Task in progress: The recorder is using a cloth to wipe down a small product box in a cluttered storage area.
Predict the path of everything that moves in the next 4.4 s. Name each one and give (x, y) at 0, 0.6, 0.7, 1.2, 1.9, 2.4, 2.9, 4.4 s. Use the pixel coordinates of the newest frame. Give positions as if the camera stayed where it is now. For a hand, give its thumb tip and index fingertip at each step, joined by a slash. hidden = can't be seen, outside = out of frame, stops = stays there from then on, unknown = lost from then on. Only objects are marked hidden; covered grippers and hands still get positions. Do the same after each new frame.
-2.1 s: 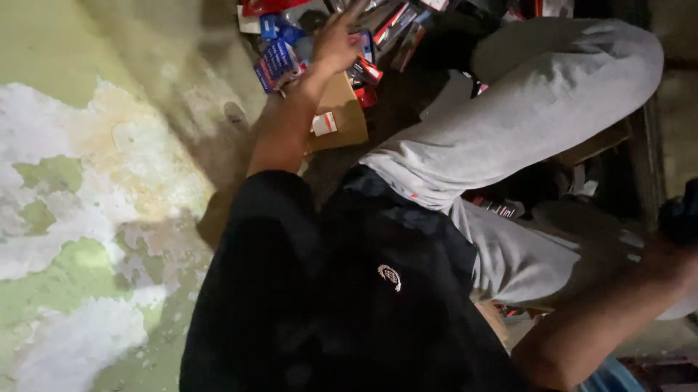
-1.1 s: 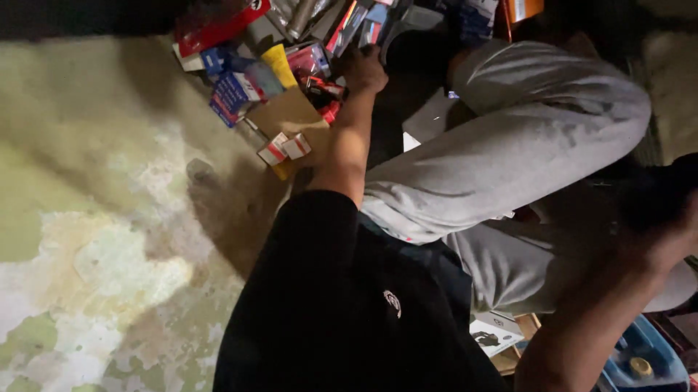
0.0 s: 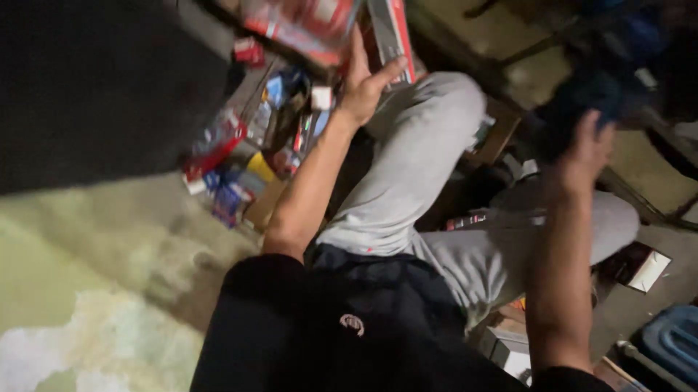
red and black product box: (390, 38) (514, 47) (507, 35) (475, 90) (481, 98) (464, 97) (492, 71) (479, 53)
dark blue cloth: (583, 109) (578, 97) (604, 88) (537, 50) (558, 39) (530, 70) (570, 83) (466, 110)
left hand: (400, 63)/(366, 20) (493, 12)/(533, 23) (490, 8)/(523, 18) (477, 53)/(487, 50) (482, 67)/(493, 46) (476, 65)/(485, 29) (492, 93)/(506, 37) (459, 40)/(486, 89)
right hand: (597, 112)/(595, 96) (599, 108)/(582, 89) (593, 104)/(598, 82) (521, 91)/(534, 60) (530, 79)/(550, 52) (507, 103)/(523, 82) (571, 102)/(579, 85) (459, 141)/(472, 119)

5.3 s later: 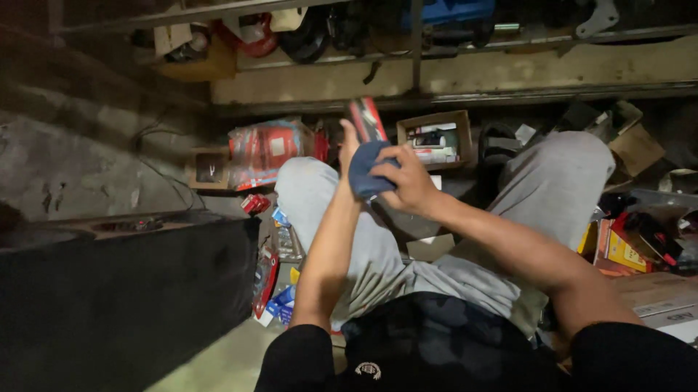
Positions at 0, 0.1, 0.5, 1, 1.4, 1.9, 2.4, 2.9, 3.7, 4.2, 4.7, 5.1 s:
red and black product box: (368, 123) (361, 121) (363, 123) (391, 155) (362, 115) (374, 120) (373, 127) (378, 169) (376, 123) (390, 160) (396, 164) (399, 170)
dark blue cloth: (371, 170) (369, 172) (371, 167) (392, 118) (379, 143) (387, 147) (375, 165) (376, 137) (377, 156) (391, 113) (408, 120) (407, 119)
left hand: (345, 121)/(379, 126) (341, 119)/(381, 129) (342, 128)/(377, 132) (378, 134)/(383, 120) (353, 124)/(347, 105) (362, 124)/(368, 112) (352, 122)/(364, 108) (355, 123)/(367, 107) (353, 120)/(372, 107) (367, 133)/(380, 132) (401, 147)/(383, 122) (415, 181)/(386, 145)
right hand: (385, 183)/(376, 168) (387, 185)/(375, 170) (387, 180)/(378, 162) (387, 145)/(390, 126) (383, 162)/(382, 142) (393, 167)/(389, 146) (385, 174)/(381, 159) (387, 158)/(381, 137) (393, 168)/(382, 149) (397, 140)/(395, 119) (407, 136)/(403, 120) (401, 131)/(400, 116)

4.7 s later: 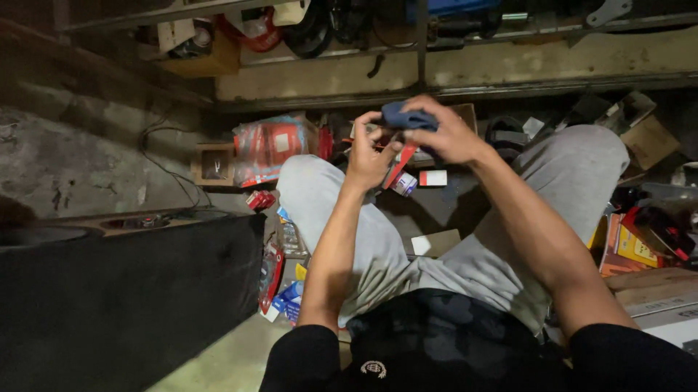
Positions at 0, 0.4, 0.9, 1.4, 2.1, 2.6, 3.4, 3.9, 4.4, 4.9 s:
red and black product box: (397, 161) (400, 168) (378, 124) (406, 154) (377, 129) (390, 139) (391, 144) (379, 128) (374, 123) (378, 138)
dark blue cloth: (409, 117) (408, 116) (396, 126) (423, 112) (399, 144) (406, 129) (411, 105) (400, 122) (392, 140) (400, 147)
left hand: (402, 144)/(383, 118) (416, 178)/(386, 142) (357, 120)/(379, 112) (390, 128)/(407, 131) (384, 123)/(382, 112) (382, 120)/(395, 110) (369, 122)/(376, 104) (371, 118)/(374, 104) (359, 117)/(364, 103) (355, 118)/(360, 100)
right hand: (408, 133)/(404, 117) (401, 128)/(401, 112) (398, 152)/(387, 122) (419, 133)/(415, 101) (401, 142)/(398, 119) (406, 138)/(408, 109) (417, 128)/(406, 96) (405, 149)/(392, 112) (397, 162)/(380, 133) (392, 156)/(390, 117)

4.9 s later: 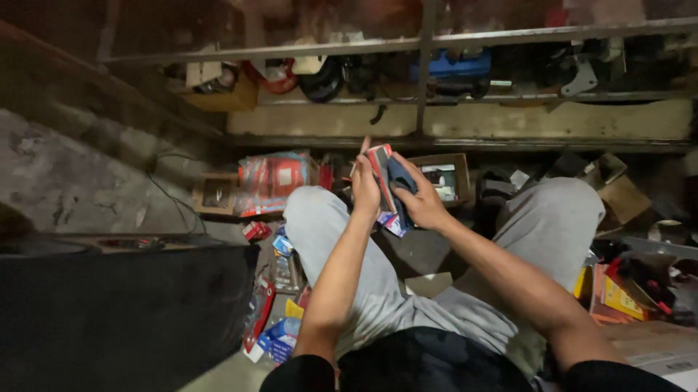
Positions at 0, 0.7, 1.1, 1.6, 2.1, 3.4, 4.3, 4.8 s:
red and black product box: (382, 174) (391, 184) (381, 184) (370, 162) (376, 164) (371, 176) (355, 170) (399, 200)
dark blue cloth: (401, 183) (404, 166) (393, 170) (386, 183) (395, 174) (403, 180) (402, 184) (403, 166)
left hand: (361, 156)/(366, 141) (375, 163)/(384, 150) (365, 163)/(375, 152) (353, 158)/(361, 146) (373, 161)/(374, 146) (343, 160)/(352, 146) (320, 160)/(332, 141) (382, 165)/(396, 151)
right hand: (394, 191)/(393, 156) (403, 179)/(400, 144) (398, 185)/(389, 153) (394, 202)/(380, 170) (395, 184)/(393, 151) (397, 180)/(396, 161) (395, 188)/(393, 163) (398, 169)/(399, 147)

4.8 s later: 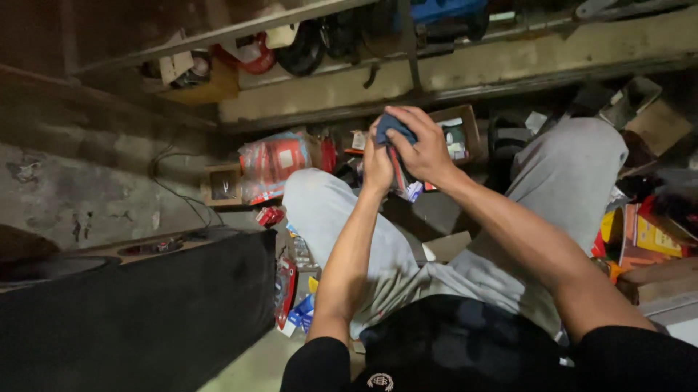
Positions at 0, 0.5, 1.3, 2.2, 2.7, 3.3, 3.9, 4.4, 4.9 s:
red and black product box: (395, 166) (365, 123) (399, 157) (379, 137) (380, 143) (388, 156) (375, 131) (385, 154) (357, 136)
dark blue cloth: (394, 130) (383, 141) (401, 119) (390, 131) (395, 145) (401, 139) (397, 148) (408, 142) (387, 170)
left hand: (373, 130)/(387, 113) (342, 124)/(350, 111) (374, 127)/(377, 112) (357, 125)/(367, 112) (360, 126)/(367, 111) (369, 130)/(376, 120) (374, 123)/(364, 107) (365, 127)/(377, 113) (333, 126)/(343, 112)
right hand: (389, 133)/(388, 109) (382, 149)/(378, 121) (400, 121)/(403, 93) (383, 138)/(388, 103) (389, 135)/(395, 105) (392, 132)/(396, 110) (387, 140)/(391, 107) (402, 127)/(404, 103) (380, 160)/(378, 130)

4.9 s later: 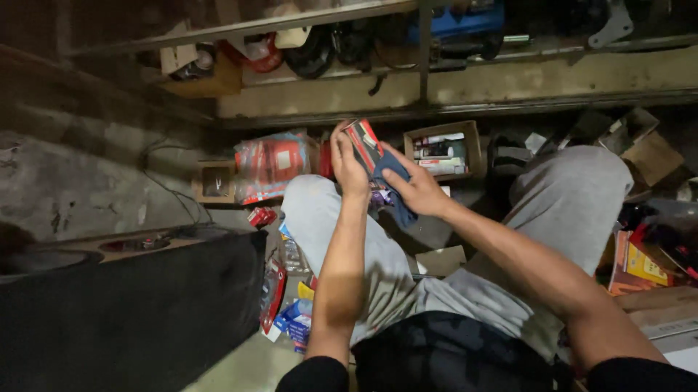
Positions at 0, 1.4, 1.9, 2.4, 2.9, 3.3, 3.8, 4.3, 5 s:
red and black product box: (364, 145) (391, 164) (378, 144) (392, 171) (385, 161) (370, 144) (370, 149) (384, 158) (388, 153)
dark blue cloth: (393, 180) (410, 157) (399, 151) (408, 160) (405, 169) (395, 159) (394, 172) (406, 165) (410, 154)
left hand: (341, 133)/(351, 119) (377, 141)/(384, 129) (367, 136)/(371, 123) (377, 138)/(384, 125) (364, 132)/(377, 121) (356, 134)/(352, 114) (340, 138)/(363, 130) (352, 136)/(381, 131) (414, 170)/(405, 143)
right hand: (387, 169)/(386, 139) (405, 136)/(396, 133) (389, 158)/(392, 128) (397, 146)/(399, 123) (398, 147)/(396, 138) (385, 163)/(385, 141) (388, 170)/(391, 149) (399, 165)/(389, 145) (410, 151)/(404, 129)

